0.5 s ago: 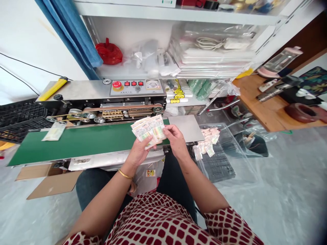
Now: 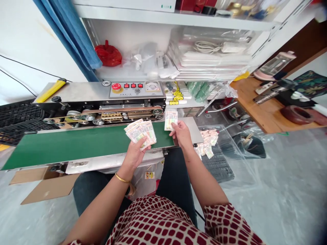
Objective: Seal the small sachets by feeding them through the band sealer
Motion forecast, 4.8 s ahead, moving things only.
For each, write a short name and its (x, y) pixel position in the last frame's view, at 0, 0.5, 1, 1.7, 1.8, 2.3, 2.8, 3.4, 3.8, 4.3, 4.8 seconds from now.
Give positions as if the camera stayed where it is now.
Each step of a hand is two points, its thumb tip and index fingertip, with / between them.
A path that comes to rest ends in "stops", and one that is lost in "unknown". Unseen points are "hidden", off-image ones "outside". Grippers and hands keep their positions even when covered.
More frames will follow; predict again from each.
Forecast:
stack of small sachets: (141, 133) (144, 133) (145, 134) (150, 133) (151, 132) (149, 135) (148, 133) (145, 134) (150, 134) (147, 136) (149, 133)
small printed sachet: (171, 119) (41, 136) (41, 136) (41, 136) (41, 136) hidden hidden hidden hidden hidden hidden
small printed sachet: hidden hidden (165, 126) (132, 124) (132, 124) (132, 124) (132, 124) hidden hidden hidden hidden
small printed sachet: hidden hidden hidden hidden hidden (171, 120) (139, 120) (139, 120) (139, 120) hidden hidden
small printed sachet: hidden hidden hidden hidden hidden hidden hidden (166, 120) (137, 123) stops
small printed sachet: hidden hidden hidden hidden hidden hidden hidden hidden hidden (164, 120) (128, 124)
left hand: (148, 137)/(147, 132) (151, 137)/(150, 132) (153, 137)/(151, 132) (155, 139)/(154, 132) (155, 138)/(154, 131) (153, 139)/(152, 132) (152, 138)/(150, 131) (151, 137)/(150, 131) (154, 138)/(153, 132) (151, 138)/(152, 132) (157, 137)/(153, 131)
right hand: (170, 122)/(172, 124) (162, 127)/(161, 125) (165, 129)/(165, 130) (161, 132)/(157, 131) (163, 131)/(160, 130) (171, 124)/(171, 124) (161, 130)/(158, 131) (167, 121)/(167, 123) (158, 133)/(154, 130) (166, 119)/(166, 121) (157, 137)/(153, 134)

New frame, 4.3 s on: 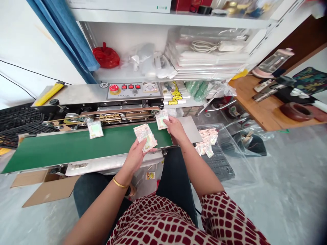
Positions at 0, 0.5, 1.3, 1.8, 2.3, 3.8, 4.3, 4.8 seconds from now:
stack of small sachets: (146, 137) (147, 134) (148, 132) (153, 133) (147, 134) hidden hidden hidden
small printed sachet: (162, 120) (125, 125) (125, 125) hidden hidden hidden hidden hidden
small printed sachet: hidden (153, 134) (139, 123) (139, 123) (139, 123) hidden hidden hidden
left hand: (149, 138)/(150, 133) (154, 137)/(152, 131) (151, 134)/(152, 130) (151, 133)/(153, 129) (146, 132)/(150, 130) (175, 146)/(176, 142) (191, 153)/(191, 151) (199, 156)/(198, 156)
right hand: (165, 119)/(165, 121) (155, 137)/(151, 135) (155, 133)/(155, 125) (156, 137)/(154, 133) (166, 121)/(166, 123) (241, 149)/(239, 148) (208, 149)/(213, 145) (206, 149)/(211, 146)

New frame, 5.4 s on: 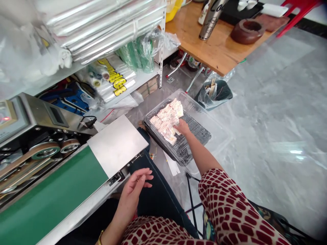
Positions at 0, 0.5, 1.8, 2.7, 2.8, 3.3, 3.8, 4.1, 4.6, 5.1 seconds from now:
stack of small sachets: (174, 123) (183, 112) (52, 195) (21, 226) (23, 223) (19, 223) (26, 224) (18, 227) (15, 232) (15, 229)
small printed sachet: hidden hidden hidden hidden hidden (29, 212) (70, 157) (17, 197) stops
left hand: (145, 174)/(149, 170) (132, 188)/(138, 178) (63, 206)/(72, 175) (22, 241)/(42, 203) (24, 237)/(42, 202) (21, 235)/(38, 207) (26, 236)/(38, 212) (18, 239)/(33, 212) (12, 243)/(33, 212) (9, 240)/(37, 206)
right hand: (174, 126)/(178, 122) (177, 119)/(181, 113) (54, 196)/(60, 165) (30, 225)/(50, 212) (29, 221)/(51, 209) (25, 221)/(46, 202) (68, 163)/(82, 153) (35, 197)/(47, 175) (71, 159)/(81, 157) (55, 190)/(69, 179)

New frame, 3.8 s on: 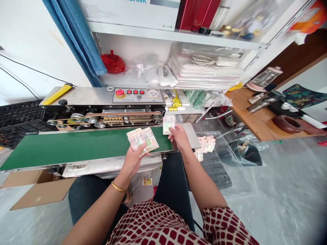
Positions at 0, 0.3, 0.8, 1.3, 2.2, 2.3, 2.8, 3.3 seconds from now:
stack of small sachets: (143, 140) (144, 138) (144, 139) (146, 137) (146, 135) (146, 136) (150, 134) (148, 138)
small printed sachet: (169, 125) (150, 125) (150, 125) (150, 125) hidden hidden hidden hidden
small printed sachet: hidden hidden (165, 124) (59, 133) (59, 133) (59, 133) hidden hidden
small printed sachet: hidden hidden hidden (168, 129) (122, 126) stops
small printed sachet: hidden hidden hidden hidden (164, 130) (171, 125) (142, 125) (142, 125)
left hand: (146, 144)/(144, 139) (148, 141)/(147, 137) (149, 141)/(149, 136) (151, 138)/(151, 135) (151, 136)/(150, 134) (149, 136)/(149, 135) (154, 137)/(151, 134) (150, 136)/(150, 135)
right hand: (168, 126)/(171, 127) (162, 130)/(162, 125) (166, 126)/(167, 128) (164, 133)/(163, 134) (165, 132)/(165, 134) (169, 128)/(170, 130) (156, 139)/(153, 134) (167, 125)/(167, 126)

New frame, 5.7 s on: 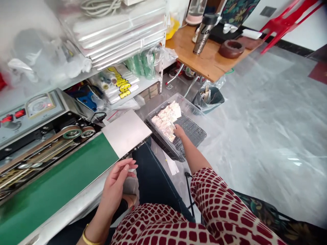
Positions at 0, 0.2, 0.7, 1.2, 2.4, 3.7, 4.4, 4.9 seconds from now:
stack of small sachets: (170, 129) (169, 127) (168, 127) (168, 130) (125, 131) (66, 182) (69, 181) (59, 188)
small printed sachet: hidden hidden hidden hidden hidden (89, 148) (22, 186) (22, 186)
small printed sachet: hidden hidden hidden hidden hidden hidden (87, 158) (81, 145)
left hand: (128, 166)/(131, 161) (134, 162)/(138, 157) (143, 160)/(146, 156) (146, 162)/(149, 159) (131, 141)/(109, 121) (69, 186)/(76, 170) (73, 183)/(78, 171) (59, 191)/(66, 175)
right hand: (175, 130)/(173, 127) (172, 129)/(173, 124) (172, 128)/(172, 125) (170, 138)/(169, 133) (124, 138)/(125, 119) (90, 149)/(99, 147) (81, 168)/(87, 163) (85, 141)/(92, 137)

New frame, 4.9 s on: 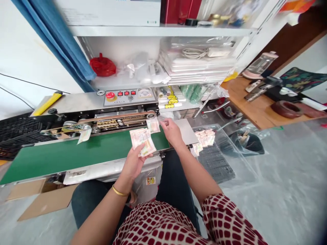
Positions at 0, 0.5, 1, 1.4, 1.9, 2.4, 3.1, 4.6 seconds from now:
stack of small sachets: (143, 142) (143, 137) (134, 139) (141, 139) (141, 139) (143, 138) (146, 135) (153, 130)
small printed sachet: (153, 125) (115, 131) (115, 131) (115, 131) hidden hidden hidden hidden
small printed sachet: hidden (162, 123) (158, 122) (129, 128) (129, 128) (129, 128) hidden hidden
small printed sachet: hidden (149, 134) (143, 132) (156, 128) (145, 126) (145, 126) (145, 126) hidden
small printed sachet: hidden hidden hidden hidden hidden (165, 123) (123, 130) hidden
left hand: (146, 143)/(146, 137) (146, 141)/(146, 138) (139, 140)/(140, 136) (145, 139)/(145, 134) (147, 141)/(145, 136) (149, 140)/(148, 136) (148, 137)/(148, 134) (150, 136)/(153, 130)
right hand: (160, 123)/(161, 123) (160, 126)/(160, 128) (160, 121)/(160, 124) (158, 132)/(156, 131) (159, 125)/(159, 123) (164, 125)/(165, 127) (154, 137)/(152, 136) (156, 134)/(154, 134)

